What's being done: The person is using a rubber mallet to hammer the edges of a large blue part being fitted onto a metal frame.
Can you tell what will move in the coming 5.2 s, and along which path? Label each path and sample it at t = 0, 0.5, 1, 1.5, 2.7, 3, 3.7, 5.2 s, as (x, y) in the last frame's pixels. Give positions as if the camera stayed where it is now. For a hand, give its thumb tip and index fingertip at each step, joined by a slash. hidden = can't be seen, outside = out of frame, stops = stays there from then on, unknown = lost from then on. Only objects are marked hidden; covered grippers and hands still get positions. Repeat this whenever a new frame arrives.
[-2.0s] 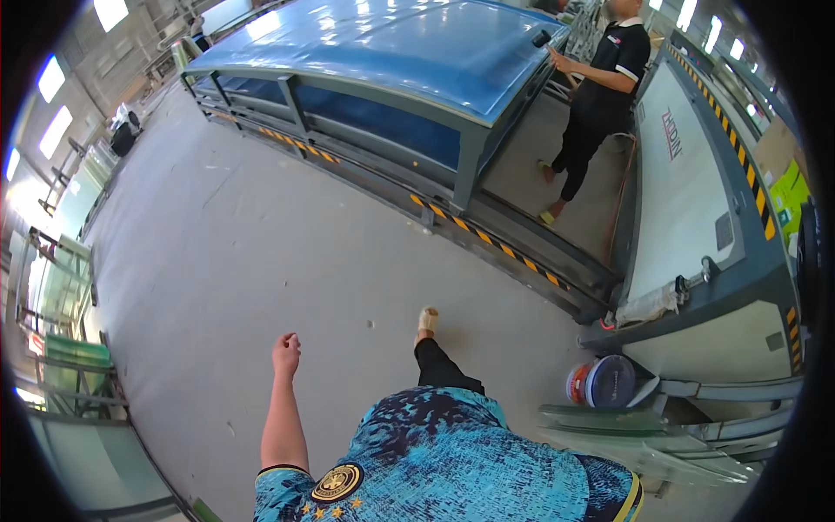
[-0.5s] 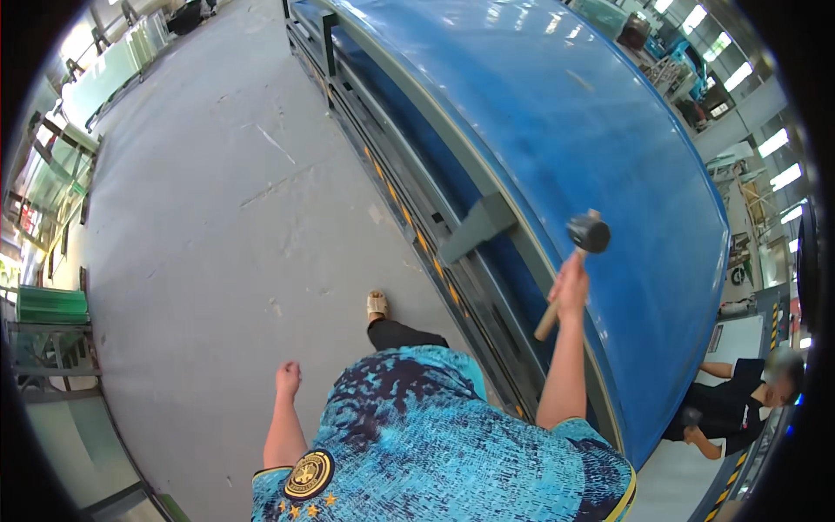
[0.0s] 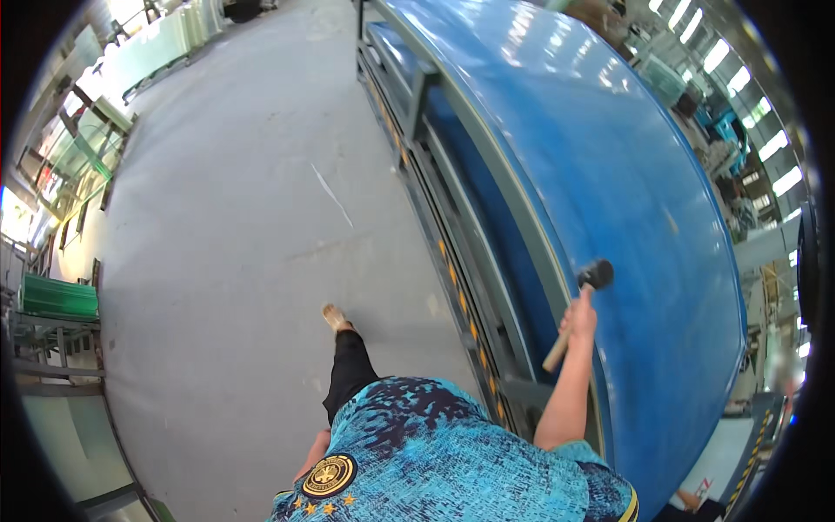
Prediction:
black rubber mallet with wooden handle: (587, 290) (510, 164) (405, 36) (382, 15) outside outside outside outside
large blue rubber sheet: (626, 222) (626, 222) (626, 222) (626, 222) outside outside outside outside
left hand: (330, 422)/(331, 425) (232, 189)/(234, 192) (259, 149)/(258, 157) (261, 65)/(258, 71) outside outside outside outside
right hand: (587, 286)/(573, 307) (515, 155)/(500, 170) (403, 36)/(401, 42) (381, 15)/(378, 19) outside outside outside outside

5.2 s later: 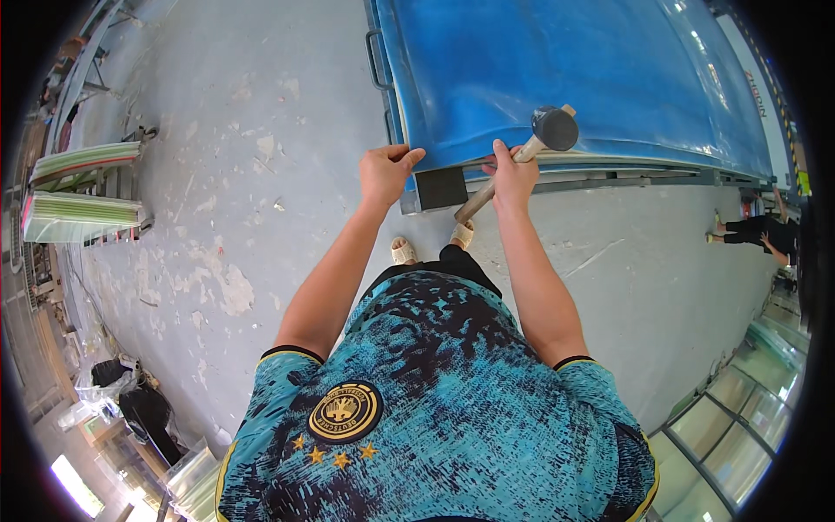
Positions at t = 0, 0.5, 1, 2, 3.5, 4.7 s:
black rubber mallet with wooden handle: (536, 145) (525, 141) (518, 144) (476, 190) (490, 205) (518, 148)
large blue rubber sheet: (561, 72) (572, 67) (575, 63) outside stops
left hand: (421, 152)/(412, 154) (420, 149)/(392, 124) (417, 154)/(416, 107) (421, 156)/(436, 128) (407, 143)/(434, 113) (406, 150)/(436, 116)
right hand: (496, 141)/(508, 152) (493, 143)/(505, 154) (489, 142)/(500, 153) (444, 204)/(415, 221) (430, 220)/(411, 232) (485, 165)/(486, 192)

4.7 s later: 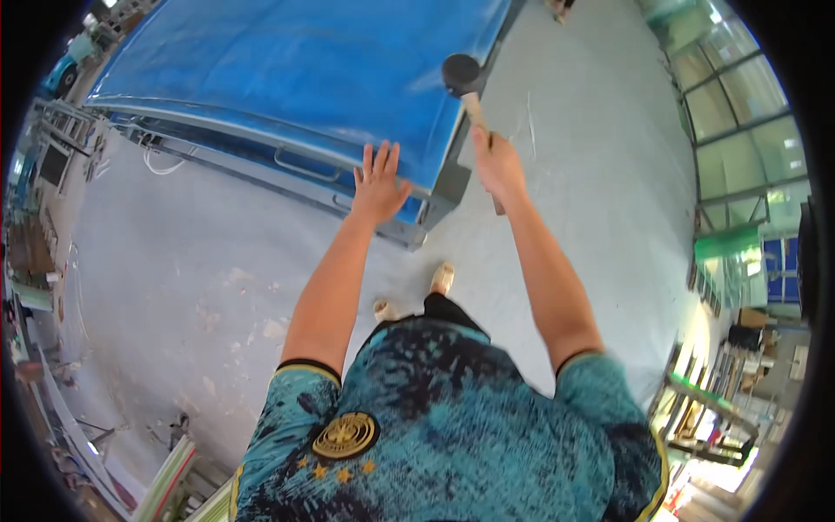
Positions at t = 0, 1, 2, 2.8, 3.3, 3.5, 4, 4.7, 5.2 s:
black rubber mallet with wooden handle: (471, 102) (481, 79) (481, 58) (510, 26) (478, 74) outside (514, 12) outside (531, 44)
left hand: (408, 182)/(397, 145) (404, 175)/(391, 149) (399, 145)/(386, 133) (401, 146)/(392, 132) (395, 147)/(389, 133) (389, 148)/(383, 133) (391, 146)/(387, 131) (401, 136)/(395, 124) (473, 107)/(461, 101)
right hand: (472, 127)/(482, 144) (494, 111)/(491, 130) (507, 79)/(508, 100) (520, 68)/(516, 84) (508, 71)/(509, 78) (513, 31)/(509, 49) (519, 53)/(519, 62) (529, 13)/(527, 26) (549, 45)/(548, 49)

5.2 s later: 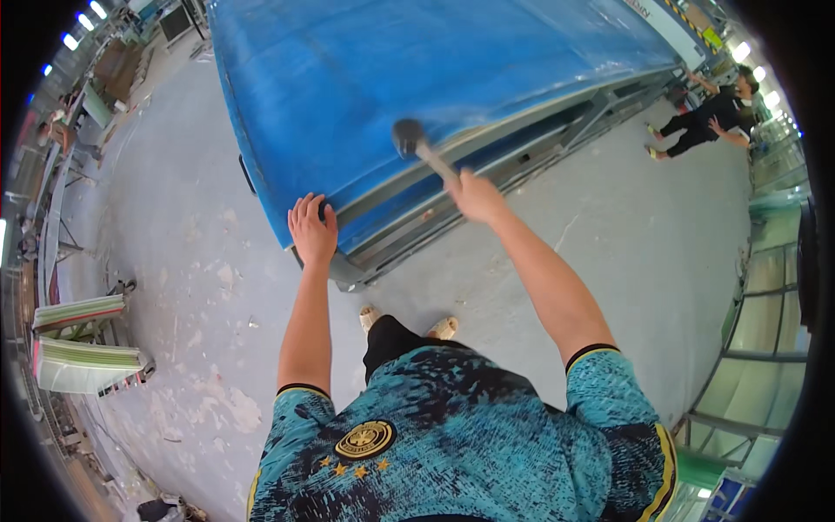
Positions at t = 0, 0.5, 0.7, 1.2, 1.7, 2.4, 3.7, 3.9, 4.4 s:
black rubber mallet with wooden handle: (424, 151) (463, 79) (471, 82) (436, 79) (520, 30) (461, 45) (561, 37) (490, 30) (578, 12)
right hand: (448, 158)/(462, 164) (484, 118)/(490, 134) (477, 127)/(484, 133) (466, 114)/(477, 115) (504, 81)/(504, 89) (492, 111)/(500, 113) (520, 77)/(526, 89) (505, 79)/(515, 93) (552, 50)/(552, 62)

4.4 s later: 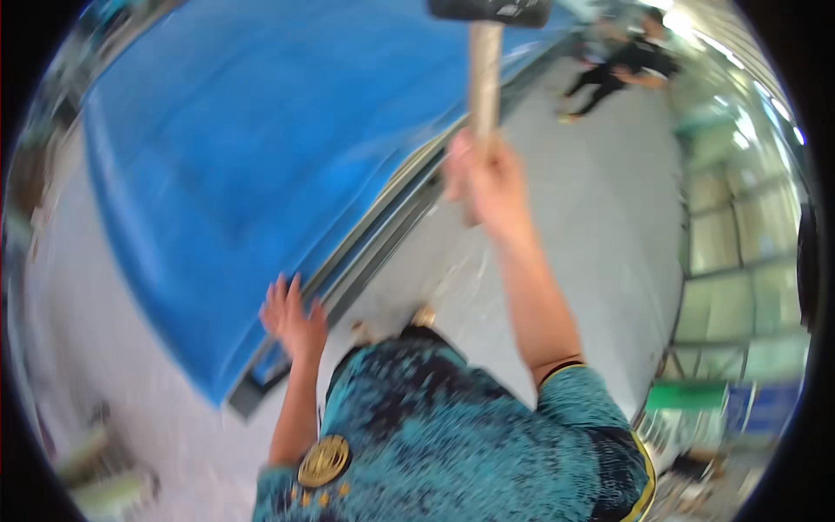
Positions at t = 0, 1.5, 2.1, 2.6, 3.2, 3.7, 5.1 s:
black rubber mallet with wooden handle: (485, 55) (413, 101) (494, 43) (440, 150) (493, 33) (513, 32) (471, 118)
left hand: (312, 301)/(295, 279) (301, 249)/(294, 241) (320, 228)/(315, 219) (334, 219)/(329, 209) (328, 231)/(322, 222) (327, 234)/(319, 227) (385, 193)/(368, 182)
right hand: (447, 143)/(450, 155) (395, 117)/(400, 125) (470, 103)/(471, 101) (483, 162)/(489, 153) (498, 76)/(501, 87) (495, 70)/(499, 69) (503, 133)/(508, 125)

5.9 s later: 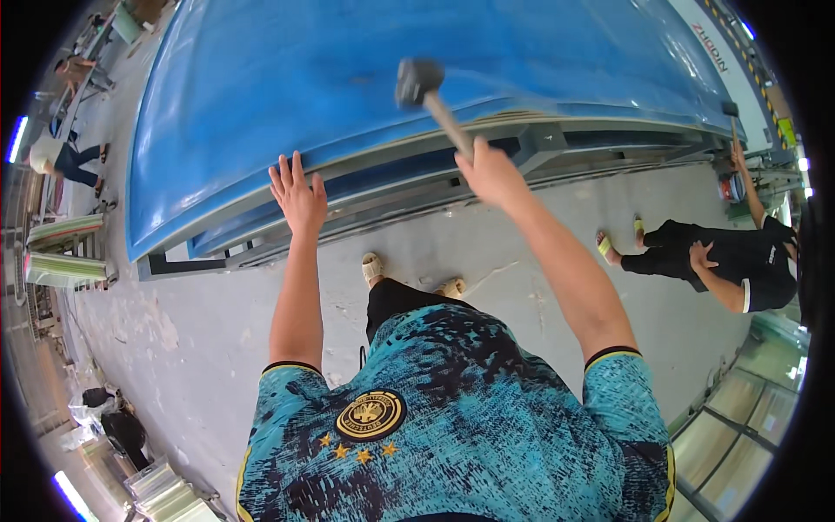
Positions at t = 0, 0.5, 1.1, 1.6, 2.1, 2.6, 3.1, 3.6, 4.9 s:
black rubber mallet with wooden handle: (434, 104) (439, 31) (544, 26) (476, 113) (494, 101) (511, 52) (529, 92) (740, 171) (591, 111)
left hand: (314, 173)/(295, 152) (327, 188)/(297, 160) (340, 186)/(312, 153) (345, 184)/(314, 151) (341, 184)/(311, 151) (336, 189)/(308, 156) (356, 178)/(334, 147) (513, 122)/(515, 97) (498, 128)/(503, 109)
right hand: (459, 136)/(478, 136) (461, 102)/(479, 98) (495, 100)/(512, 99) (507, 165)/(521, 161) (514, 164)/(528, 160) (507, 133)/(523, 134) (523, 172)/(532, 172) (734, 181)/(705, 170) (594, 121)/(595, 130)

